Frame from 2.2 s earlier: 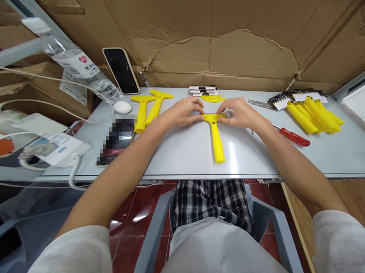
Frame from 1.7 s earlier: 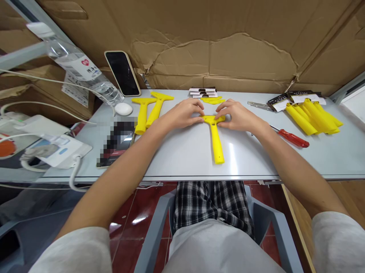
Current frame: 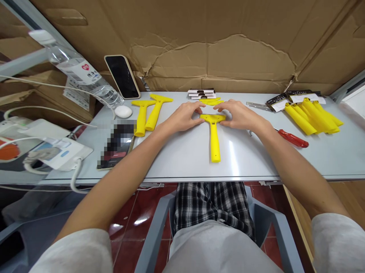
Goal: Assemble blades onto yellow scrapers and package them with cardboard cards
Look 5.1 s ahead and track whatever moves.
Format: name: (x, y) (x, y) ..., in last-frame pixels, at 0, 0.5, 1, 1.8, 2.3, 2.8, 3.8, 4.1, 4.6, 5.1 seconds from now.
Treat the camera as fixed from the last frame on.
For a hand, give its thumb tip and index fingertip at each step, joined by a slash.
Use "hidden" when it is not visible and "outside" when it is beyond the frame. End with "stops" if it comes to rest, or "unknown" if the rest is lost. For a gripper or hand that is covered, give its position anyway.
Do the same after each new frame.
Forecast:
left hand: (203, 120)/(206, 108) (204, 124)/(205, 108) (206, 151)/(207, 142) (208, 150)/(200, 135) (208, 151)/(200, 135) (208, 151)/(201, 135) (202, 131)/(198, 126) (199, 119)/(199, 108) (204, 122)/(204, 111) (203, 122)/(204, 112)
right hand: (222, 123)/(213, 110) (223, 124)/(216, 104) (235, 149)/(226, 135) (227, 148)/(229, 132) (227, 147)/(230, 131) (227, 147)/(230, 131) (240, 127)/(234, 126) (244, 128)/(239, 124) (244, 127)/(241, 126) (239, 122)/(236, 122)

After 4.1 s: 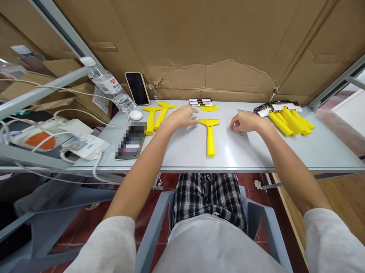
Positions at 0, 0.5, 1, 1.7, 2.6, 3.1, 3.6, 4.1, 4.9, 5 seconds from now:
left hand: (197, 122)/(197, 113) (201, 125)/(202, 116) (201, 125)/(202, 117) (200, 125)/(202, 117) (201, 124)/(207, 122) (200, 123)/(206, 123) (199, 123)/(204, 122) (199, 123)/(204, 123) (198, 123)/(203, 118) (198, 122)/(203, 117)
right hand: (235, 130)/(231, 127) (235, 129)/(233, 129) (230, 125)/(228, 125) (210, 124)/(209, 124) (210, 132)/(208, 133) (209, 135)/(207, 135) (209, 135)/(207, 135) (209, 135)/(207, 135) (211, 132)/(208, 133) (216, 124)/(214, 124)

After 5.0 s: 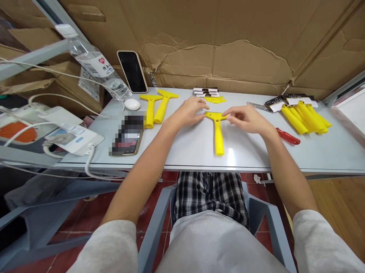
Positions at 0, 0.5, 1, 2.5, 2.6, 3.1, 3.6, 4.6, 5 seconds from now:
yellow scraper: (218, 132) (218, 132) (218, 132) (218, 132) (218, 132) (218, 131) (214, 130) (214, 128) (210, 127)
left hand: (204, 115)/(209, 110) (203, 129)/(202, 124) (205, 137)/(203, 127) (210, 125)/(207, 120) (214, 122)/(209, 116) (220, 131)/(215, 115) (218, 128)/(216, 117) (218, 126)/(213, 120) (217, 122)/(213, 120)
right hand: (227, 118)/(222, 118) (235, 133)/(229, 124) (226, 141)/(227, 128) (226, 142)/(225, 128) (226, 142)/(226, 128) (226, 142)/(225, 129) (225, 142)/(225, 129) (226, 142)/(225, 130) (244, 133)/(238, 128)

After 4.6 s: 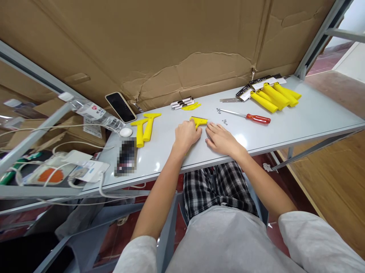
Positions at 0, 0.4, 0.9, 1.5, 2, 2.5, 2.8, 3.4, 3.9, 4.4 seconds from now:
red-handled screwdriver: (249, 117) (249, 117) (249, 117) (249, 117) (249, 117) (249, 117) (249, 117) (250, 115) (254, 102) (251, 101)
small metal screw: hidden hidden (226, 124) (219, 120) (208, 120) (207, 119) hidden hidden hidden hidden
left hand: (197, 128)/(193, 124) (194, 125)/(193, 125) (196, 121)/(193, 125) (197, 121)/(194, 128) (198, 123)/(196, 128) (198, 123)/(196, 128) (194, 118)/(197, 122) (191, 118)/(198, 118) stops
right hand: (206, 139)/(205, 129) (218, 127)/(214, 124) (230, 125)/(227, 126) (222, 120)/(221, 123) (208, 121)/(208, 122) (209, 119)/(208, 121) (223, 110)/(224, 111) (254, 120)/(253, 114) (261, 103)/(265, 95) (257, 103)/(265, 96)

